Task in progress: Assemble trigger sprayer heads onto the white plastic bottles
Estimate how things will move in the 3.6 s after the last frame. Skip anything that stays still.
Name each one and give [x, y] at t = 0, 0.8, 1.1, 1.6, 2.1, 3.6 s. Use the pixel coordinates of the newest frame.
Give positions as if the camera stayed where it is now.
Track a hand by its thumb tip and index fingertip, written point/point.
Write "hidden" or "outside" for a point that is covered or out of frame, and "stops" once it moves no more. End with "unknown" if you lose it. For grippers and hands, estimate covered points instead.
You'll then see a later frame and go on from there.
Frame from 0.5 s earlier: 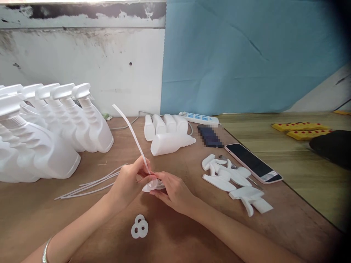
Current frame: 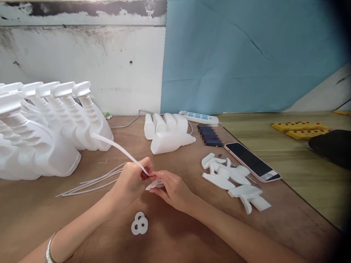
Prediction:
white trigger sprayer head: [155, 184] [156, 175] [170, 160] [197, 148] [206, 140] [225, 134]
thin white dip tube: [123, 151] [141, 122] [159, 95] [193, 84] [180, 65] [179, 137]
white plastic bottle: [169, 142] [169, 142] [169, 142] [167, 142] [116, 139] [109, 148]
left hand: [152, 176]/[146, 177] [106, 184]/[109, 178] [126, 185]/[127, 184] [163, 150]/[156, 140] [93, 141]/[100, 142] [84, 149]/[89, 147]
right hand: [152, 189]/[151, 177] [158, 183]/[164, 169] [173, 166]/[178, 158] [198, 152]/[205, 150] [206, 143]/[213, 133] [219, 135]/[232, 125]

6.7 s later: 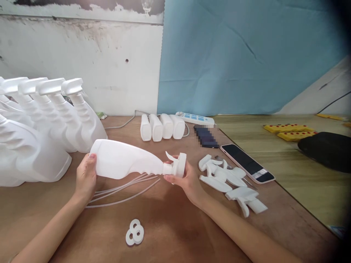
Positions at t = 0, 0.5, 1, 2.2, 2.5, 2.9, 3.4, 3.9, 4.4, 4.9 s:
white trigger sprayer head: [178, 166] [176, 169] [178, 168] [193, 171] [172, 145] [125, 121] [25, 106] [35, 103] [14, 103] [14, 103]
white plastic bottle: [121, 159] [120, 159] hidden [136, 164] [127, 159] [96, 155] [66, 155] [64, 150] [59, 155] [59, 155]
right hand: [165, 173]/[170, 160] [164, 172]/[165, 168] [165, 171]/[164, 166] [170, 168]/[175, 148] [146, 148]/[150, 140] [87, 127]/[107, 124] [110, 153]/[114, 137] [164, 164]/[162, 157] [153, 185]/[145, 185] [178, 177]/[168, 172]

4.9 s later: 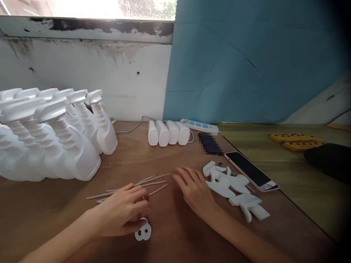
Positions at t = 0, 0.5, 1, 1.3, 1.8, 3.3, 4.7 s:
white trigger sprayer head: [221, 188] [211, 184] [169, 188] [165, 184] [158, 190] [160, 194] [161, 193]
white ring gasket: [146, 230] [146, 230] [144, 219] [152, 198] [152, 189] [157, 192] [156, 193]
left hand: [143, 212]/[148, 208] [143, 186]/[147, 184] [148, 234]/[151, 223] [153, 197]/[152, 198] [151, 185]/[146, 186] [151, 198]/[157, 197] [150, 197]/[158, 193]
right hand: [184, 180]/[175, 176] [209, 189]/[203, 185] [164, 193]/[170, 196] [171, 190]/[167, 184] [164, 193]/[155, 185] [159, 203]/[156, 199] [159, 202]/[160, 189]

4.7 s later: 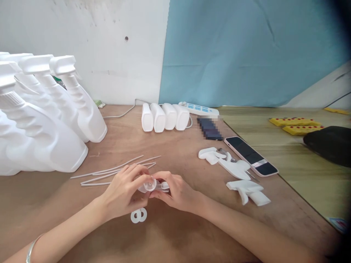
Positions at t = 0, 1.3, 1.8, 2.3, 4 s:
thin white dip tube: [101, 184] [128, 179] [123, 182] [107, 131] [120, 134]
left hand: [142, 190]/[151, 185] [119, 181]/[117, 182] [106, 180]/[108, 185] [140, 169]/[138, 170] [148, 174]/[149, 163]
right hand: [152, 196]/[154, 181] [151, 193]/[150, 179] [152, 193]/[150, 179] [152, 193]/[150, 180] [153, 190]/[157, 169]

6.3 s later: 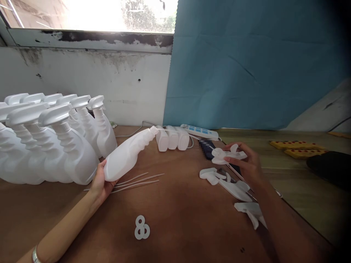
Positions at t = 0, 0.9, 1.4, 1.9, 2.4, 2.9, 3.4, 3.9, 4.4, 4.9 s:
white trigger sprayer head: [228, 155] [190, 165] [192, 169] [189, 170] [189, 170] [189, 170] [190, 170] [203, 165] [137, 106] [107, 105]
white plastic bottle: [126, 156] [137, 169] [137, 171] [136, 171] [136, 172] [132, 174] [135, 173] [147, 176] [126, 142] [113, 143]
left hand: [108, 161]/[112, 158] [117, 160]/[117, 153] [115, 160]/[114, 151] [115, 162]/[116, 153] [114, 162]/[116, 153] [110, 167]/[112, 154] [115, 162]/[118, 155] [126, 168]/[131, 163] [133, 184]/[134, 174] [132, 186]/[133, 174]
right hand: [224, 156]/[228, 150] [188, 164]/[188, 157] [182, 169]/[183, 165] [182, 168]/[183, 159] [181, 171]/[181, 163] [181, 170]/[180, 167] [182, 168]/[180, 168] [184, 165]/[179, 157] [121, 113]/[134, 109] [94, 118]/[113, 111]

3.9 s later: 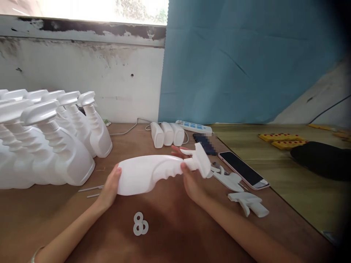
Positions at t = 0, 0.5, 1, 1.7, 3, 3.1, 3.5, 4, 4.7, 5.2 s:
white trigger sprayer head: [199, 160] [131, 103] [99, 102] stops
white plastic bottle: [144, 174] [122, 140] [109, 142] [110, 138] stops
white trigger sprayer head: [248, 202] [248, 202] [248, 202] hidden [150, 184] [145, 187] [147, 187] [140, 187] [145, 188] [144, 192]
white ring gasket: [138, 229] [138, 229] [138, 229] [137, 229] [140, 195] [142, 195] [144, 194] [144, 190] [148, 185] [147, 191]
left hand: [122, 166]/[127, 162] [129, 182]/[130, 172] [129, 184]/[130, 172] [139, 228]/[147, 211] [142, 193]/[139, 195] [142, 193]/[141, 195] [145, 193]/[143, 194] [147, 189]/[141, 181] [143, 194]/[143, 190] [143, 196]/[145, 193]
right hand: [181, 161]/[175, 153] [115, 110]/[128, 106] [86, 115]/[106, 108] [207, 179]/[206, 164] [152, 190]/[148, 178] [146, 191]/[141, 182] [144, 184]/[136, 180] [142, 198]/[136, 183] [146, 192]/[151, 184] [146, 199]/[146, 195]

